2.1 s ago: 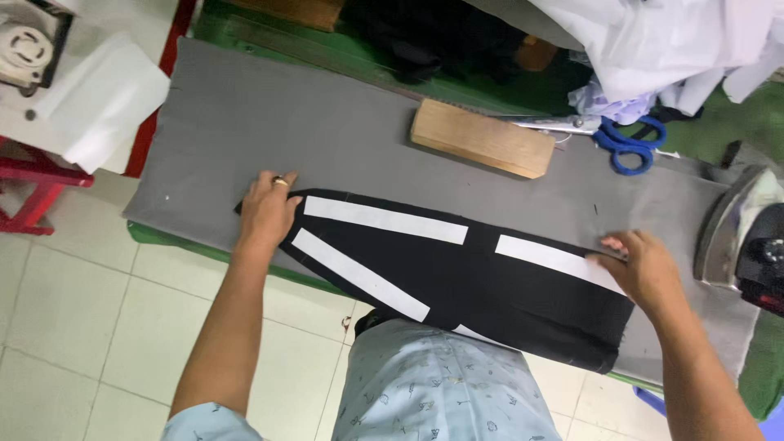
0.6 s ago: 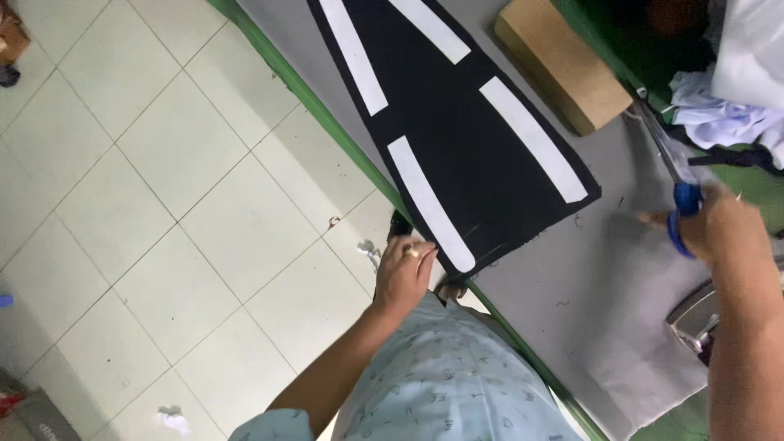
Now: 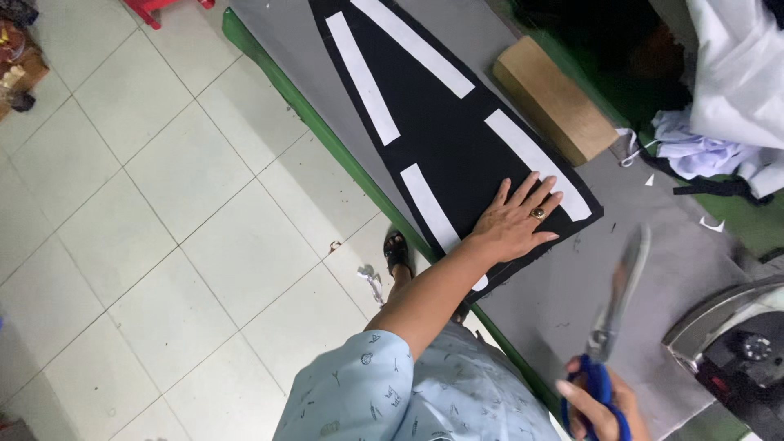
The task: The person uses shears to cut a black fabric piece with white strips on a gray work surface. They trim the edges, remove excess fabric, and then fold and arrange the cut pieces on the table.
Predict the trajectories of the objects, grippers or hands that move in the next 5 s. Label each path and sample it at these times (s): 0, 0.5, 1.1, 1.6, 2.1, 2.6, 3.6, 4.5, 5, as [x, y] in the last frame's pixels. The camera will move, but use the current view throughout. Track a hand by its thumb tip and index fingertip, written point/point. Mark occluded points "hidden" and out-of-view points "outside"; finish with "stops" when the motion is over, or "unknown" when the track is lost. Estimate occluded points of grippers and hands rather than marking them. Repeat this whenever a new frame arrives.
blue-handled shears: [604, 333] [572, 383] [541, 340] [541, 337] [521, 311] [498, 281] [461, 225] [427, 171] [425, 167]
left hand: [555, 234]/[560, 193] [469, 319]/[467, 312] [474, 287]/[444, 228] [473, 285]/[442, 227] [476, 285]/[437, 224] [460, 262]/[437, 225] [425, 217]/[400, 167] [421, 214]/[400, 168] [375, 114]/[359, 72]
right hand: [558, 386]/[563, 370] [578, 428]/[572, 421] [545, 376]/[551, 373] [548, 371]/[544, 365] [531, 355]/[536, 356] [501, 322]/[513, 327] [466, 259]/[468, 264] [429, 200]/[433, 210] [429, 200]/[432, 207]

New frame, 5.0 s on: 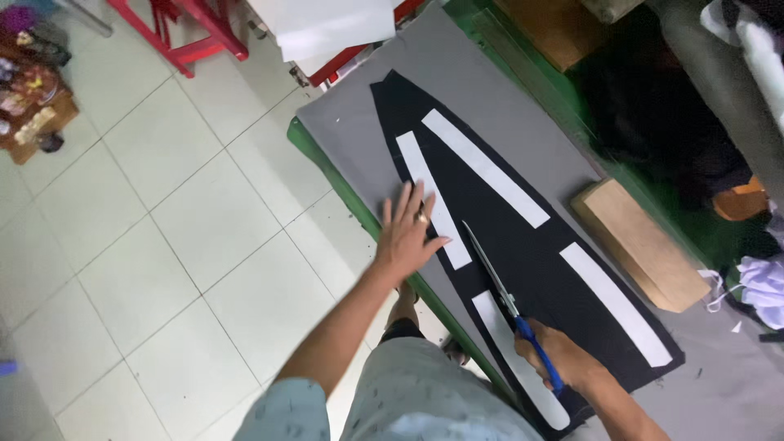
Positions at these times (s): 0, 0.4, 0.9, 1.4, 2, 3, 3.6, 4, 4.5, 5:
blue-handled shears: [511, 306] [497, 280] [488, 255] [478, 228] [458, 194] [457, 185] [499, 223] [645, 429] [606, 404] [609, 385]
tapered black fabric with white strips: [521, 267] [521, 267] [521, 267] [521, 267] [521, 267] [521, 267] [521, 267] [521, 267] [521, 267] [525, 252]
left hand: [451, 237]/[434, 191] [448, 235]/[424, 174] [450, 235]/[423, 175] [448, 234]/[422, 172] [449, 237]/[423, 172] [445, 229]/[423, 173] [447, 233]/[423, 176] [483, 299]/[503, 261] [517, 320]/[537, 283] [509, 326]/[534, 288]
right hand: [516, 341]/[519, 350] [501, 311]/[503, 319] [492, 286]/[491, 296] [483, 262]/[479, 267] [462, 223]/[464, 230] [455, 235]/[464, 223] [502, 263]/[517, 243] [597, 435]/outside [565, 418]/[604, 435] [568, 398]/[604, 412]

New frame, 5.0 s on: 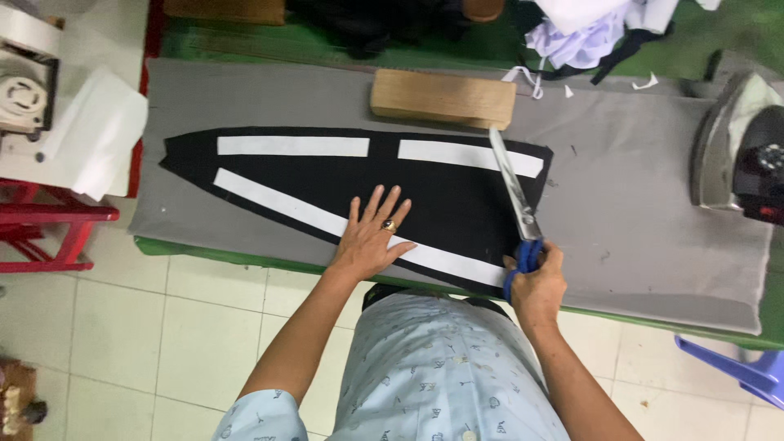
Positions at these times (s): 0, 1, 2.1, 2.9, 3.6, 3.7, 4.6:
blue-handled shears: [527, 223] [346, 279] [226, 284] [251, 257] [341, 315] [380, 312] [491, 287]
tapered black fabric with white strips: [386, 181] [436, 186] [392, 188] [416, 191] [439, 168] stops
small black fabric scrap: hidden hidden hidden [262, 201] [267, 167] [259, 109] [259, 109]
left hand: [415, 248]/[410, 203] [263, 225]/[254, 202] [255, 223]/[254, 226] [250, 220]/[252, 219] [273, 178]/[269, 161] [288, 211]/[282, 177] [281, 227]/[272, 224]
right hand: [507, 260]/[542, 246] [356, 318]/[364, 324] [249, 318]/[280, 282] [277, 290]/[292, 288] [356, 352]/[373, 335] [397, 356]/[400, 343] [501, 335]/[493, 320]

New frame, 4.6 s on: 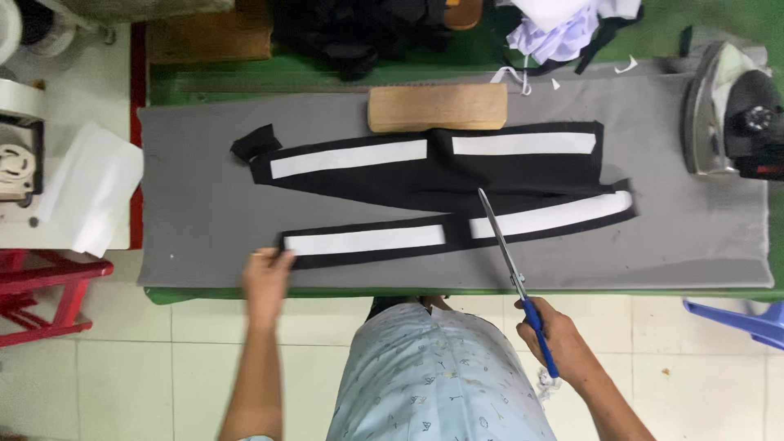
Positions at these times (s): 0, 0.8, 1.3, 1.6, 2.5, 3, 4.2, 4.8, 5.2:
blue-handled shears: [517, 282] [548, 236] [608, 201] [659, 181] stops
tapered black fabric with white strips: [441, 169] [441, 169] [441, 169] [441, 169] [441, 169] [441, 169] [629, 73] [327, 99] [348, 198]
narrow black band with white strips: [457, 232] [340, 230] [356, 240] [378, 232] [371, 235] [350, 54] [352, 74] stops
small black fabric scrap: [255, 145] [255, 145] [255, 145] [255, 145] [255, 145] [255, 145] [255, 145] [593, 157] [575, 199]
left hand: [291, 255]/[281, 253] [487, 263]/[474, 243] [509, 260]/[509, 260] [528, 251]/[525, 252] [308, 229]/[303, 214] [270, 97]/[260, 55] outside [157, 69]/[125, 65] [244, 231]/[229, 236]
right hand: [530, 328]/[518, 314] [576, 269]/[566, 256] [614, 236]/[619, 227] [632, 218]/[675, 215] [509, 251]/[527, 258] [567, 72]/[575, 62] [588, 218]/[580, 136] [614, 140]/[603, 117] [578, 217]/[566, 198]

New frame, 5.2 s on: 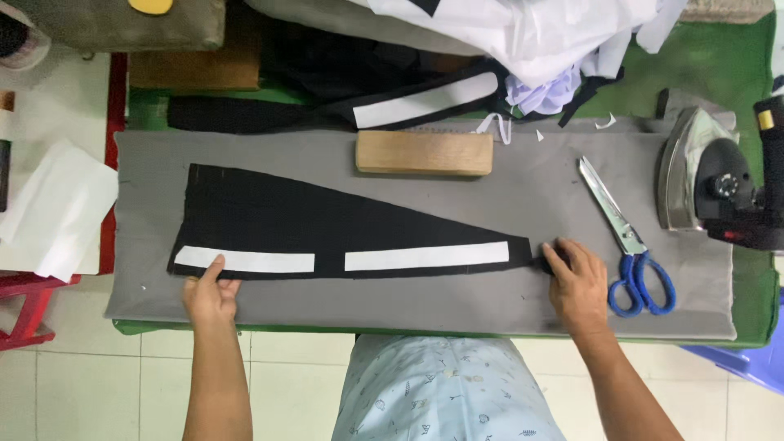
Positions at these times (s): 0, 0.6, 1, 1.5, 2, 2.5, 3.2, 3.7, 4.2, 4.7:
blue-handled shears: [627, 236] [627, 236] [627, 236] [627, 236] [634, 242] [598, 385] [575, 371] [558, 332] [583, 327] [583, 337]
tapered black fabric with white strips: [331, 235] [312, 245] [327, 237] [348, 240] stops
small black fabric scrap: [554, 256] [535, 262] [585, 264] [577, 280] [580, 274] stops
left hand: [222, 262]/[206, 266] [211, 267]/[200, 280] [175, 217]/[168, 217] [207, 244]/[179, 250] [522, 300]/[522, 265] [506, 306]/[500, 260] [543, 369]/[539, 353] [520, 308]/[515, 261] [524, 306]/[518, 260] [535, 309]/[522, 264]
right hand: [556, 267]/[545, 248] [523, 266]/[545, 246] [577, 247]/[581, 255] [572, 278]/[582, 277] [633, 302]/[651, 264] [596, 418]/[572, 425] [575, 404]/[553, 401] [542, 360]/[536, 359] [575, 356]/[586, 365] [576, 362]/[573, 371]

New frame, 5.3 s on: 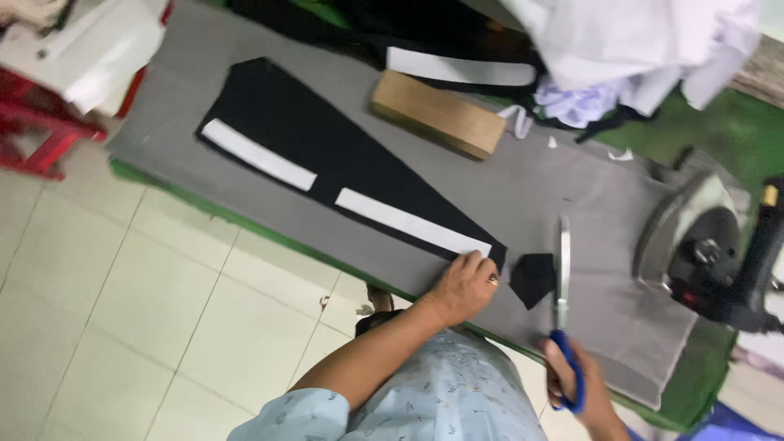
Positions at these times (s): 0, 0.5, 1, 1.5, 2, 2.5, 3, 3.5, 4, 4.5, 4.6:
blue-handled shears: [561, 312] [602, 351] [559, 314] [561, 316] [550, 301] [527, 289] [506, 275] [489, 265] [468, 255] [440, 244] [429, 238]
tapered black fabric with white strips: [337, 165] [353, 178] stops
left hand: [486, 277]/[487, 284] [479, 305]/[479, 318] [475, 297]/[423, 254] [475, 297]/[423, 254] [475, 297]/[422, 254] [476, 298]/[418, 255] [467, 295]/[418, 253] [439, 286]/[419, 258] [426, 287]/[418, 265] [414, 285]/[413, 272] [413, 286]/[412, 277]
right hand: [544, 345]/[549, 360] [611, 384]/[616, 397] [576, 351]/[571, 342] [580, 355]/[572, 343] [583, 333]/[580, 328] [553, 326]/[559, 314] [533, 307]/[541, 302] [511, 293]/[518, 292] [486, 282]/[489, 283] [449, 272]/[456, 273] [440, 269]/[451, 266]

